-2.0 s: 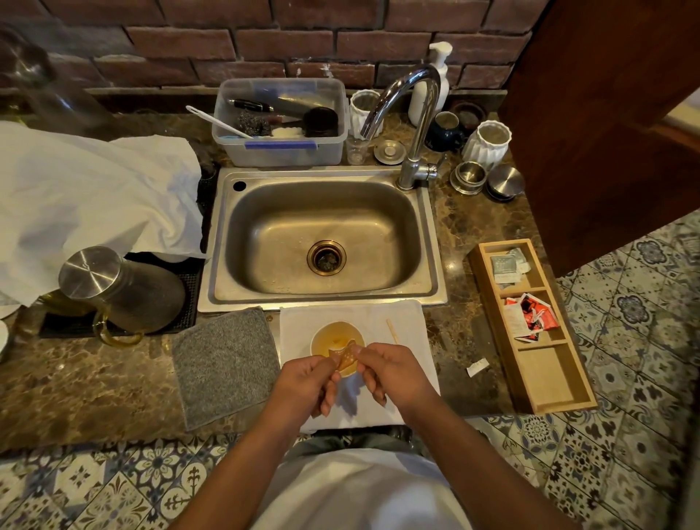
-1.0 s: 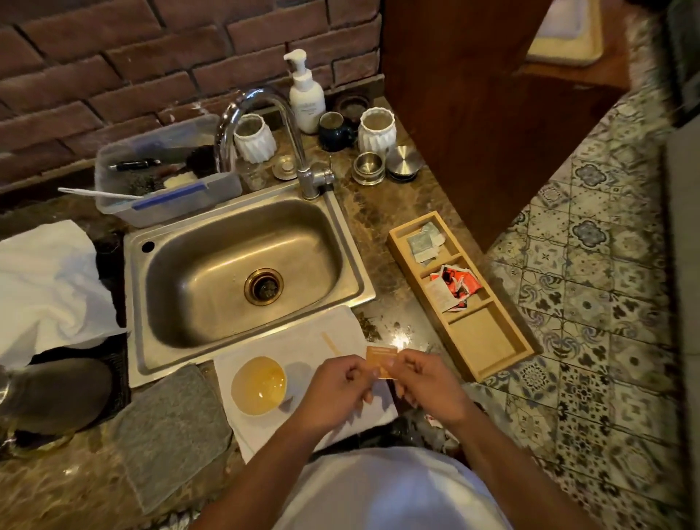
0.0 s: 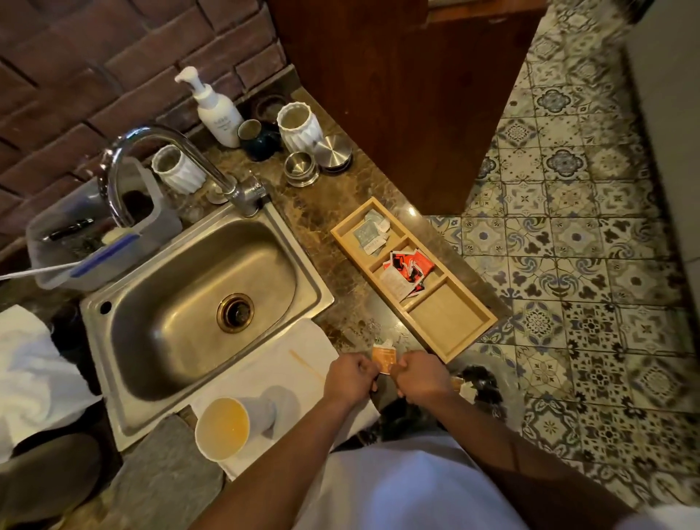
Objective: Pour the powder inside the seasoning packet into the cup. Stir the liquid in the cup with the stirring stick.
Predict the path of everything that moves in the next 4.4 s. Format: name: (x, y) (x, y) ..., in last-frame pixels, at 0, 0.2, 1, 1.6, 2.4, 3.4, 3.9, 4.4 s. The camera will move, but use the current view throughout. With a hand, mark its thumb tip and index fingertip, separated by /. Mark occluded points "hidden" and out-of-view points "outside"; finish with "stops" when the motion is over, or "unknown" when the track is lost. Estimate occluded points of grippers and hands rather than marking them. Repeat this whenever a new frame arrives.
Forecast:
wooden stirring stick: (307, 366) (307, 366) (307, 366) (307, 366) (307, 366) (311, 363) (236, 369) (194, 418)
left hand: (378, 364)/(375, 382) (379, 364)/(372, 378) (322, 372)/(320, 371) (187, 435)/(192, 458) (198, 437)/(209, 463) (199, 434)/(212, 459) stops
right hand: (394, 368)/(399, 384) (394, 366)/(399, 382) (355, 362)/(367, 368) (302, 386)/(318, 369) (312, 395)/(319, 387) (315, 382)/(322, 385) (241, 397)/(222, 396) (175, 433)/(188, 424)

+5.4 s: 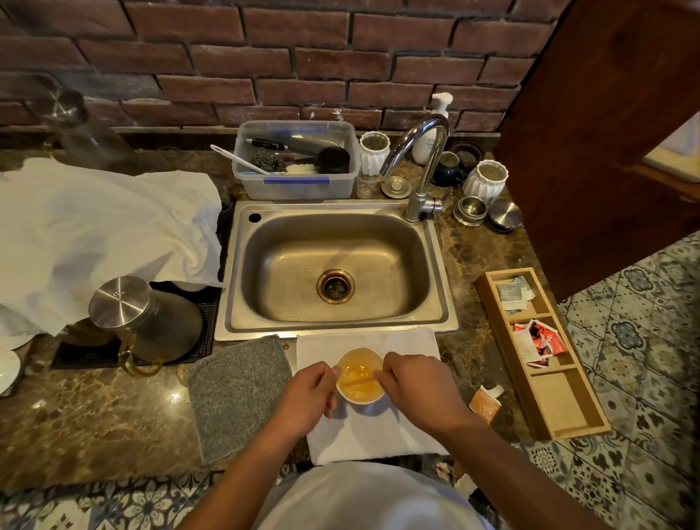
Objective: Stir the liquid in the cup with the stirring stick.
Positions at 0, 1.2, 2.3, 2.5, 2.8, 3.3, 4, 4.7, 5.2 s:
right hand: (374, 366)/(383, 366) (367, 377)/(363, 342) (363, 365)/(363, 342) (363, 391)/(372, 375) (362, 388)/(366, 382) (363, 373)/(366, 359) (367, 388)/(370, 380) (363, 395)/(367, 369) (366, 378)/(368, 362)

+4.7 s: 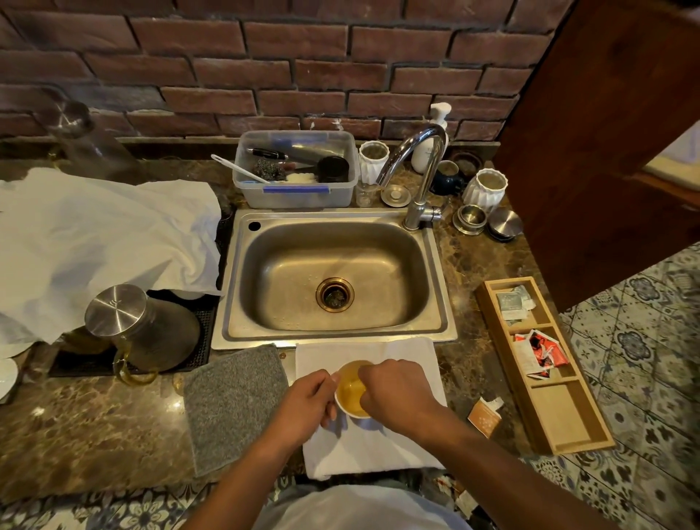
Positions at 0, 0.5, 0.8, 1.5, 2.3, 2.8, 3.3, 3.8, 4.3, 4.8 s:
right hand: (359, 406)/(364, 379) (362, 388)/(364, 372) (367, 383)/(373, 377) (360, 403)/(364, 378) (364, 397)/(365, 368) (355, 365)/(358, 359) (362, 405)/(367, 389) (360, 364)/(363, 354) (354, 395)/(359, 378) (352, 391)/(360, 361)

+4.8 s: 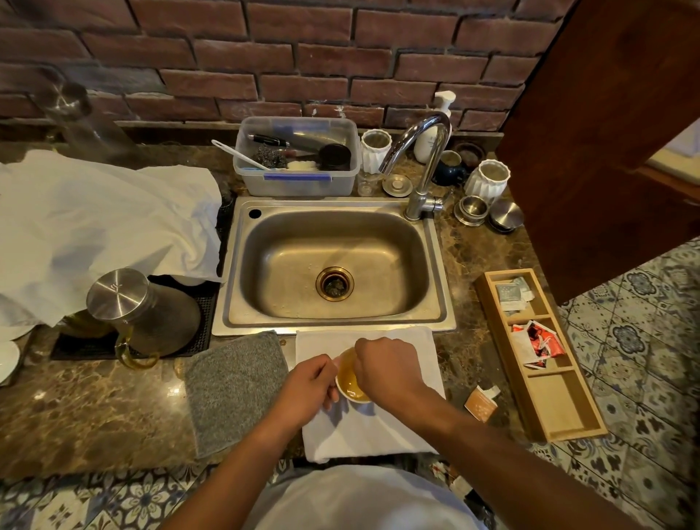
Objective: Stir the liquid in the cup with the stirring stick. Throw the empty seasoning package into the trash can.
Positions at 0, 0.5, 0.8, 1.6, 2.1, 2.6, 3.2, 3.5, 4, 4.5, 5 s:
wooden stirring stick: hidden hidden hidden (366, 376) (406, 371) (428, 350) (413, 376) (411, 376) (411, 377) (408, 371) (408, 371)
left hand: (335, 363)/(336, 385) (337, 360)/(335, 386) (337, 361)/(336, 386) (337, 361)/(336, 386) (336, 360)/(336, 384) (337, 361)/(337, 385) (337, 360)/(337, 386) (336, 360)/(336, 386) (337, 361)/(337, 387) (434, 339)/(433, 339) (499, 385)/(508, 369)
right hand: (352, 377)/(360, 348) (359, 384)/(363, 349) (362, 390)/(366, 378) (369, 369)/(378, 374) (434, 371)/(439, 389) (455, 377)/(448, 389) (428, 407)/(424, 421) (427, 401)/(425, 421) (425, 400)/(433, 430) (484, 402)/(497, 408) (491, 409)/(505, 402)

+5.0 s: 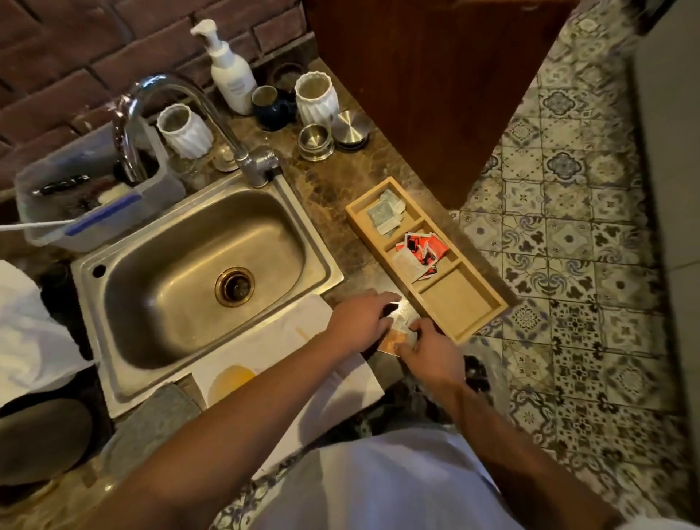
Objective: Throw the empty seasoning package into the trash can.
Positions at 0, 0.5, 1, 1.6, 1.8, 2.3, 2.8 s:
orange seasoning packet: (394, 342) (397, 344) (393, 341) (407, 340) (415, 356) (509, 470) (551, 512)
small white torn packet strip: (400, 325) (396, 322) (392, 319) (367, 316) (359, 338) (428, 436) (478, 457)
left hand: (393, 318)/(399, 296) (400, 312)/(400, 314) (389, 303)/(381, 309) (359, 312)/(360, 324) (351, 329)/(351, 346) (416, 426)/(419, 440) (469, 449)/(469, 463)
right hand: (400, 341)/(413, 325) (407, 339)/(411, 330) (406, 338)/(406, 342) (419, 346)/(415, 352) (426, 372)/(422, 377) (518, 495)/(507, 495) outside

